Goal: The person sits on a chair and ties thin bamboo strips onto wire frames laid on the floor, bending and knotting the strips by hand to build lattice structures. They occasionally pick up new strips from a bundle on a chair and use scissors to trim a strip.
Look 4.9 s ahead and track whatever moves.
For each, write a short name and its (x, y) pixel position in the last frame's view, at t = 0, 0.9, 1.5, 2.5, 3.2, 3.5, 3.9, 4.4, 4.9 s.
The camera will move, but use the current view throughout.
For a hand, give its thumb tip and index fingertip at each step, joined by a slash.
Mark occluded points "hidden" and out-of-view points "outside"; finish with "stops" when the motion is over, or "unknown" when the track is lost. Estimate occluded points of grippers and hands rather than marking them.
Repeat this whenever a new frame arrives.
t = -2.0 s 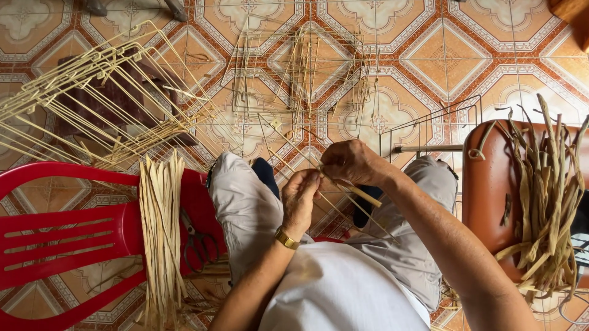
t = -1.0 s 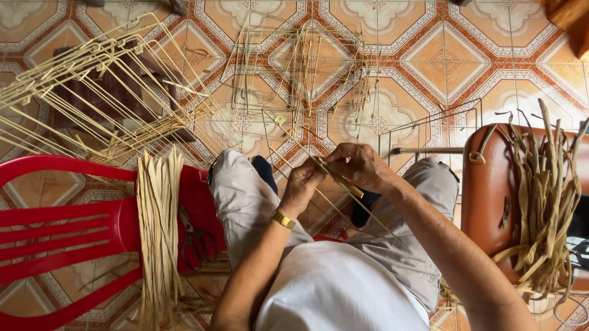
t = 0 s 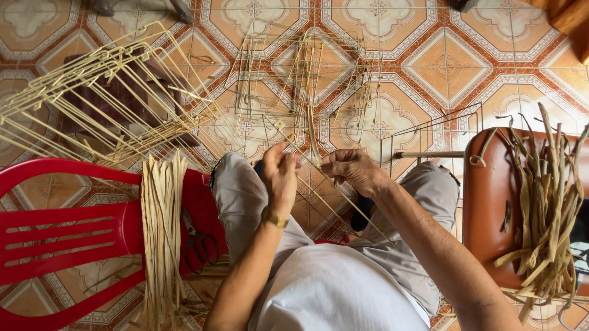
short dried fiber strip: (315, 149) (332, 191) (316, 168) (325, 173) (315, 170) (308, 165) (301, 153) (323, 162) (323, 158)
left hand: (294, 155)/(287, 143) (329, 189)/(321, 181) (320, 174)/(319, 173) (314, 172)/(320, 172) (300, 167)/(310, 172) (306, 164)/(307, 165) (304, 157)/(304, 159) (297, 160)/(310, 149) (320, 153)/(318, 149)
right hand: (326, 167)/(323, 164) (325, 166)/(321, 164) (324, 167)/(319, 169) (328, 166)/(322, 167) (328, 166)/(322, 167) (329, 169)/(322, 167) (336, 171)/(331, 171) (336, 164)/(332, 165) (331, 168)/(334, 154)

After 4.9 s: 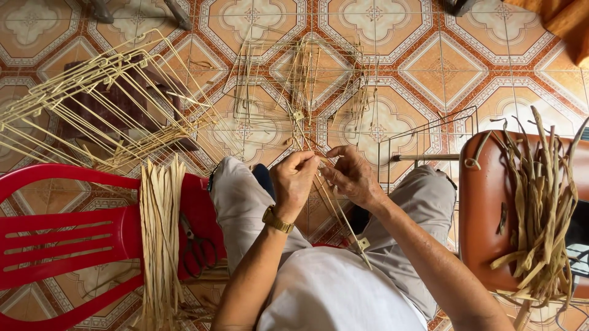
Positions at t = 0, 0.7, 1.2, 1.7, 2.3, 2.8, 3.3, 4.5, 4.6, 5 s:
short dried fiber strip: (318, 162) (313, 162) (315, 166) (332, 181) (321, 180) (326, 189) (328, 199) (332, 195) (333, 192) (335, 186)
dark metal scissors: (193, 244) (193, 244) (193, 244) (193, 244) (193, 244) (193, 244) (193, 244) (296, 210) (302, 205) (306, 193)
left hand: (315, 157)/(313, 153) (315, 170)/(313, 166) (316, 173)/(318, 170) (326, 201)/(321, 210) (330, 194)/(329, 207) (334, 202)/(335, 206) (239, 228)/(242, 231) (292, 230)/(277, 206) (295, 223)/(281, 192) (301, 202)/(286, 179)
right hand: (326, 172)/(329, 158) (326, 170)/(321, 169) (324, 175)/(318, 167) (340, 163)/(340, 148) (330, 176)/(318, 178) (330, 176)/(321, 187) (337, 177)/(331, 188) (337, 184)/(323, 176) (339, 180)/(327, 172) (339, 180)/(327, 171)

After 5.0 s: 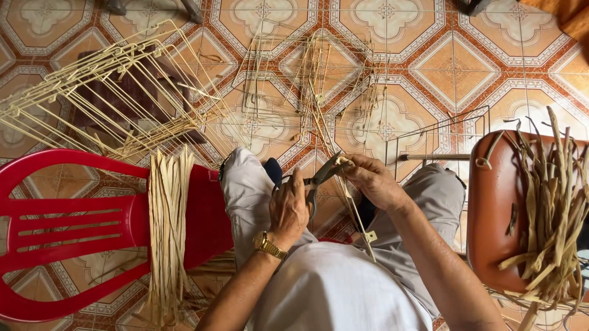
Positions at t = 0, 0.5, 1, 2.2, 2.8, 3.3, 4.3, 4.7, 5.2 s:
rectangular wire frame: (342, 175) (341, 173) (344, 150) (355, 155) (352, 158) (348, 167) (337, 171) (328, 172) (332, 162)
short dried fiber strip: (343, 177) (342, 180) (365, 139) (367, 140) (365, 146) (357, 159) hidden hidden hidden
dark metal scissors: (315, 182) (294, 187) (313, 203) (339, 187) (338, 186) (360, 130) (358, 144) (340, 139) (257, 121)
left hand: (309, 192)/(295, 168) (304, 190)/(302, 176) (322, 222)/(328, 204) (338, 208)/(353, 200) (344, 204)/(352, 200) (333, 133)/(342, 121) (342, 154)/(346, 131) (335, 150)/(330, 142) (276, 133)/(267, 123)
right hand: (348, 170)/(336, 161) (347, 170)/(337, 160) (367, 141)/(363, 138) (375, 150)/(376, 150) (374, 157)/(375, 160) (375, 153)/(392, 133) (347, 158)/(346, 168) (398, 191)/(398, 170) (394, 188)/(390, 173)

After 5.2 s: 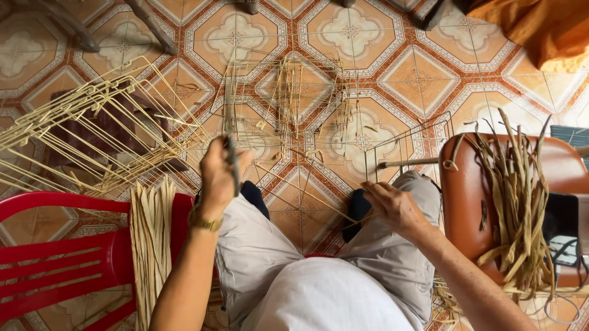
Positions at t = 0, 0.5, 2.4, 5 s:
rectangular wire frame: (308, 175) (326, 114) hidden hidden
dark metal scissors: (230, 143) (184, 186) hidden (178, 260)
rectangular wire frame: hidden hidden (396, 176) (289, 182)
left hand: (249, 152)/(240, 143) (213, 195)/(210, 186) unknown
right hand: (370, 195)/(364, 181) (396, 86)/(388, 86) (402, 200)/(438, 190) (334, 53)/(324, 47)

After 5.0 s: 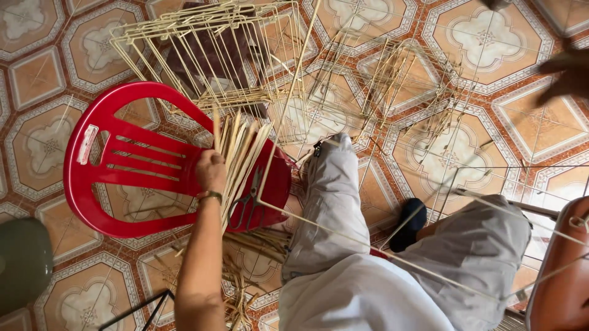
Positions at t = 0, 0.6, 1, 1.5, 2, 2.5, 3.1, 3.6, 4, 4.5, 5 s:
rectangular wire frame: (396, 184) (397, 194) (395, 188) (396, 190) (396, 196) (395, 199) (399, 200) (395, 201) (394, 203) (387, 207) (398, 206)
long dried fiber strip: (217, 138) (250, 95) (388, 135) (421, 126) (423, 129) (423, 124) (450, 178) (437, 206) (397, 180) (375, 171) (435, 149)
left hand: (219, 155)/(221, 154) (253, 127)/(255, 127) (376, 148)/(377, 149) (410, 134)/(412, 136) (406, 139)/(406, 143) (410, 125)/(402, 130) (447, 150)/(439, 160) (435, 125)/(435, 129) (412, 132)/(392, 142) (400, 130)/(385, 140) (432, 197)/(428, 197)
right hand: (541, 83)/(527, 71) (458, 109)/(451, 97) (458, 94)/(450, 87) (458, 95)/(450, 105) (460, 108)/(451, 103) (439, 126)/(442, 126) (445, 132)/(445, 120) (440, 130)/(439, 121) (459, 134)/(453, 137) (450, 127)/(434, 130) (436, 158)/(428, 156)

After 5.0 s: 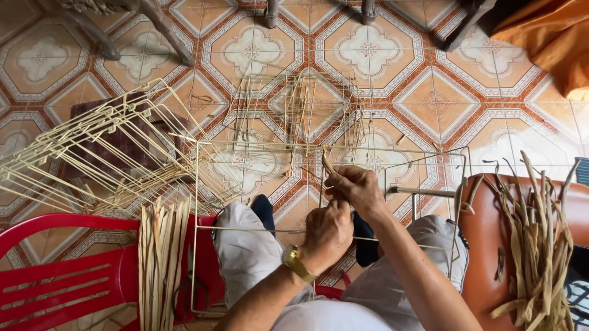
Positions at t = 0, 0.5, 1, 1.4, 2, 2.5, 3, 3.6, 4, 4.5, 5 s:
long dried fiber strip: (329, 169) (340, 172) (327, 179) (305, 204) (329, 185) (334, 180) (319, 168) (309, 172) (311, 174) (332, 184) (354, 211)
left hand: (346, 214)/(343, 215) (333, 149)/(329, 152) (314, 158)/(323, 158) (311, 167)/(301, 180) (343, 218)/(338, 222) (316, 165)/(324, 163) (310, 171)/(305, 178) (294, 172)/(293, 172) (293, 184)/(287, 189) (346, 209)/(340, 220) (330, 157)/(338, 159)
right hand: (332, 179)/(328, 177) (352, 182)/(348, 189) (334, 185)/(330, 194) (338, 144)/(323, 148) (340, 157)/(333, 166) (341, 187)/(337, 192) (322, 151)/(323, 164) (324, 160)/(322, 161) (323, 170)/(320, 159) (337, 186)/(334, 188) (340, 187)/(337, 193)

